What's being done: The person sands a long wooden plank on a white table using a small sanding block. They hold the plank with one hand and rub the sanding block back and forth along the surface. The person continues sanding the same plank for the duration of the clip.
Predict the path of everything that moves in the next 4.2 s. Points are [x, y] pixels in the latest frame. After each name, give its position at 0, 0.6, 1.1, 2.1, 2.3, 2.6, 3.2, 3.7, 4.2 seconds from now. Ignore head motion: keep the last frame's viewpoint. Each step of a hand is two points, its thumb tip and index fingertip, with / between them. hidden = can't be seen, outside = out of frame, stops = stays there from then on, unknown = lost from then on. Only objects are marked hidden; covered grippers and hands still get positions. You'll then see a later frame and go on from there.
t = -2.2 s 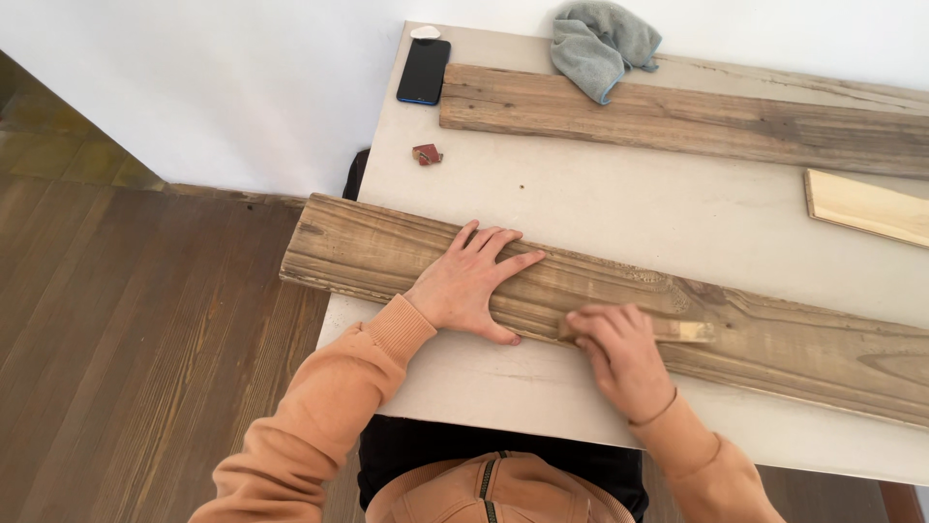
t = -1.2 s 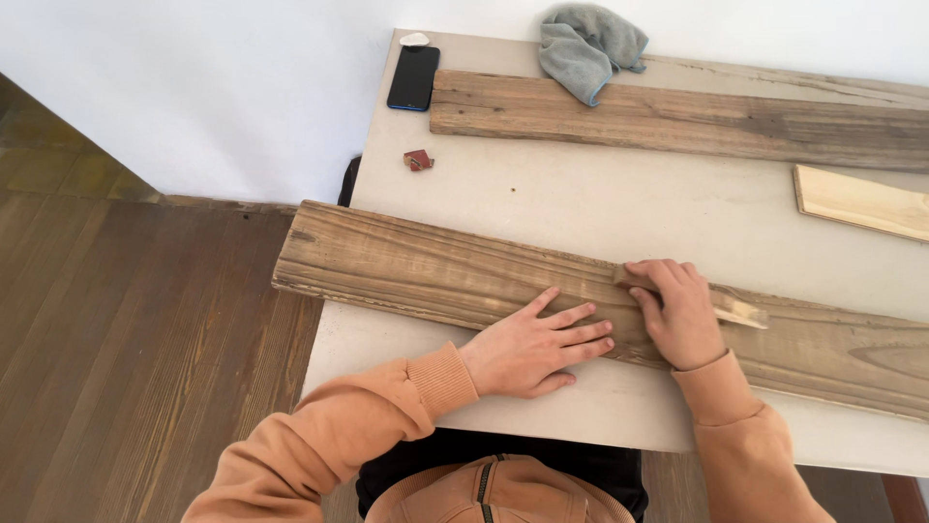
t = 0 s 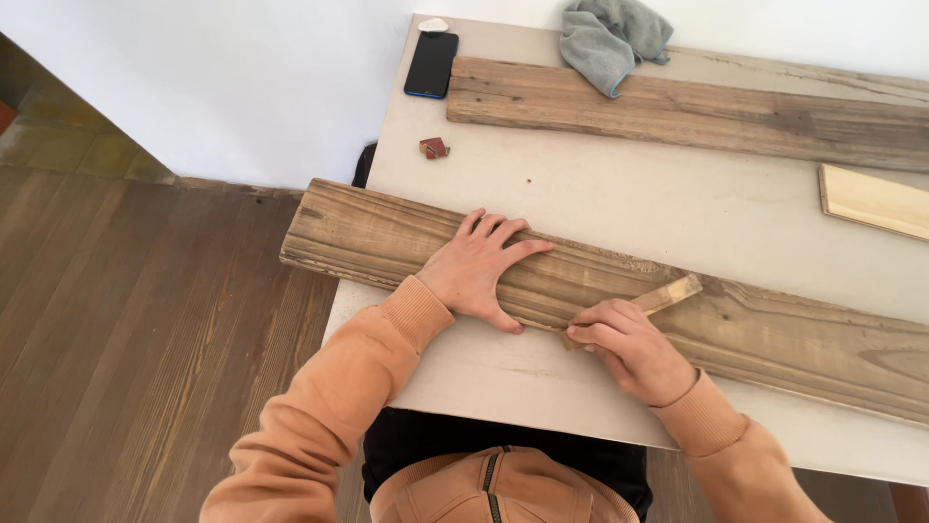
small wooden sanding block: [639, 308] [677, 294] [649, 313] [641, 316] [685, 299] [692, 298] [650, 311] [707, 309] [657, 322]
left hand: [517, 336]/[548, 247] [517, 337]/[551, 252] [516, 336]/[552, 252] [539, 342]/[572, 262] stops
right hand: [592, 341]/[580, 334] [611, 325]/[601, 315] [596, 342]/[584, 335] [592, 345]/[582, 339] [620, 326]/[613, 316] [623, 327]/[615, 318] [594, 337]/[584, 330] [631, 323]/[622, 313] [603, 343]/[592, 337]

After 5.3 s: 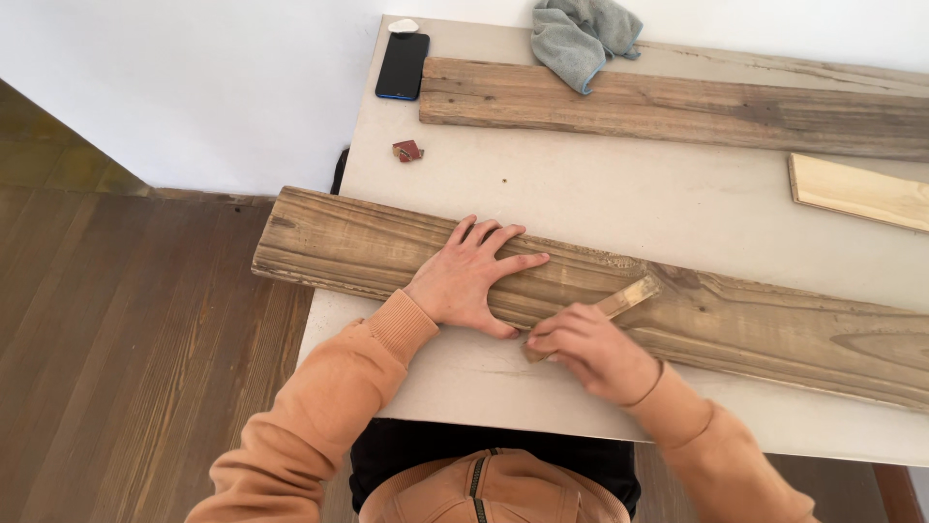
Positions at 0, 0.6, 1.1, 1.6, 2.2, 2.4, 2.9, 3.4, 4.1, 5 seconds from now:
small wooden sanding block: [595, 314] [582, 300] [592, 300] [652, 303] [667, 301] [633, 319] [657, 277] [583, 258] [621, 286] [587, 274]
left hand: [511, 339]/[542, 261] [502, 282]/[509, 239] [497, 275]/[507, 240] [497, 275]/[507, 240] [514, 342]/[522, 251] [513, 341]/[522, 250] [511, 349]/[514, 242] [506, 348]/[492, 234] [494, 350]/[480, 236] [499, 345]/[484, 234]
right hand: [550, 350]/[535, 346] [531, 340]/[520, 332] [540, 336]/[530, 333] [587, 327]/[579, 318] [602, 324]/[593, 317] [584, 341]/[573, 332] [586, 283]/[575, 269] [532, 257]/[520, 244] [554, 268]/[549, 249] [526, 264]/[521, 246]

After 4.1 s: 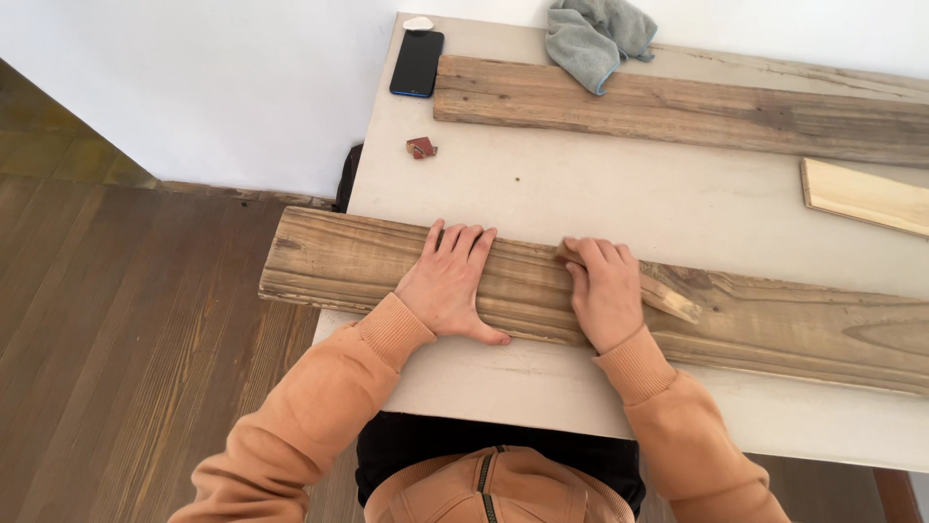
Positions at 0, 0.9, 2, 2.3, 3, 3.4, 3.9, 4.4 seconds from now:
small wooden sanding block: [631, 283] [598, 270] [609, 268] [651, 330] [624, 296] [640, 338] [637, 334] [685, 338]
long weathered wooden plank: [591, 299] [592, 294] [591, 298] [583, 297] [583, 297] [579, 295] [586, 295] [570, 288]
right hand: [565, 264]/[560, 246] [537, 260]/[532, 242] [555, 251]/[556, 230] [589, 302]/[591, 281] [567, 267]/[571, 247] [583, 306]/[583, 284] [580, 305]/[578, 284] [633, 310]/[636, 287]

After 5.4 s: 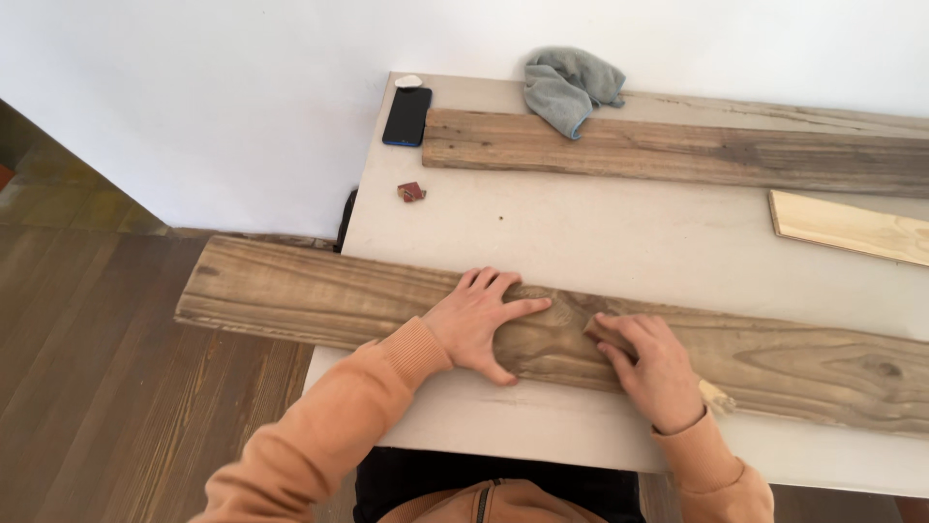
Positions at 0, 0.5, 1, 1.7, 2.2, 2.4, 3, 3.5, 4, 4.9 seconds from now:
small wooden sanding block: [659, 366] [640, 366] [635, 361] [580, 312] [568, 303] [613, 348] [628, 359] [640, 367] [617, 352] [590, 320]
long weathered wooden plank: [544, 334] [536, 337] [531, 336] [523, 329] stops
left hand: [511, 384]/[547, 298] [526, 393]/[540, 305] [506, 387]/[531, 300] [483, 381]/[492, 274] stops
right hand: [603, 344]/[600, 319] [589, 350]/[578, 322] [583, 340]/[573, 312] [537, 300]/[528, 276] [528, 297]/[519, 271] [559, 329]/[548, 302] [576, 337]/[564, 310] [587, 345]/[578, 317] [568, 330]/[559, 303] [549, 306]/[542, 282]

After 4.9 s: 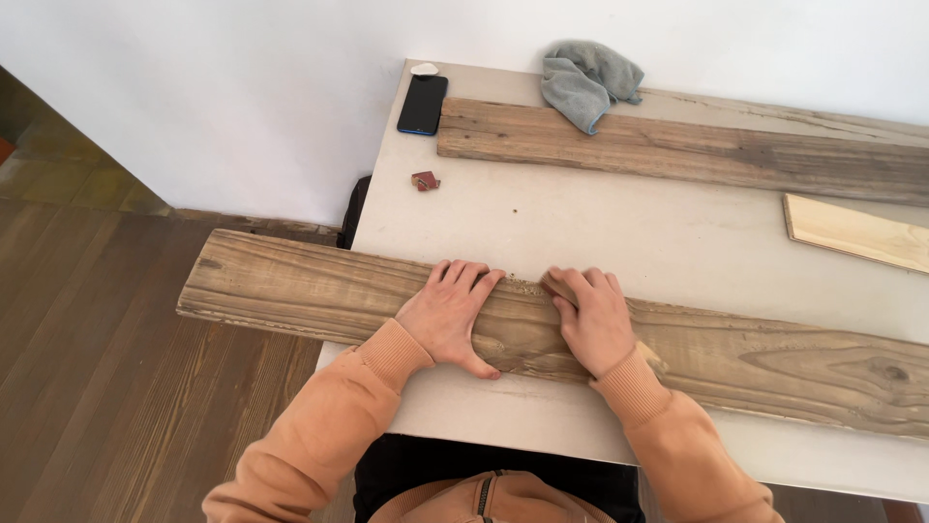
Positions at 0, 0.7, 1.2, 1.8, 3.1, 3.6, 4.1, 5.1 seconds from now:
small wooden sanding block: [604, 321] [608, 330] [591, 314] [598, 324] [642, 360] [642, 362] [629, 354] [596, 314]
right hand: [563, 305]/[556, 280] [564, 311]/[556, 284] [553, 300]/[546, 274] [555, 310]/[545, 284] [588, 338]/[575, 315] [589, 343]/[574, 319] [578, 336]/[564, 312] [553, 302]/[544, 279]

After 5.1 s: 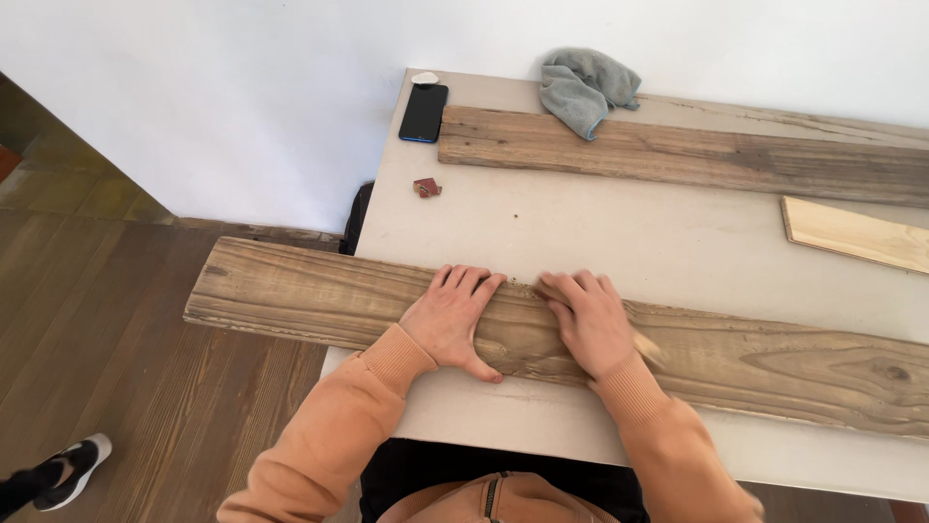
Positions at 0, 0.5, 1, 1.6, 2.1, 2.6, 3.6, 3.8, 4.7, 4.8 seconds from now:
small wooden sanding block: [598, 320] [587, 305] [577, 309] [638, 319] [647, 282] [621, 297] [620, 296] [646, 283] [599, 288] [612, 280]
right hand: [555, 308]/[546, 285] [543, 292]/[534, 270] [536, 299]/[525, 278] [599, 329]/[581, 318] [612, 307]/[596, 291] [598, 331]/[582, 322] [586, 323]/[573, 313] [605, 309]/[590, 299] [576, 316]/[560, 307] [581, 309]/[565, 301]

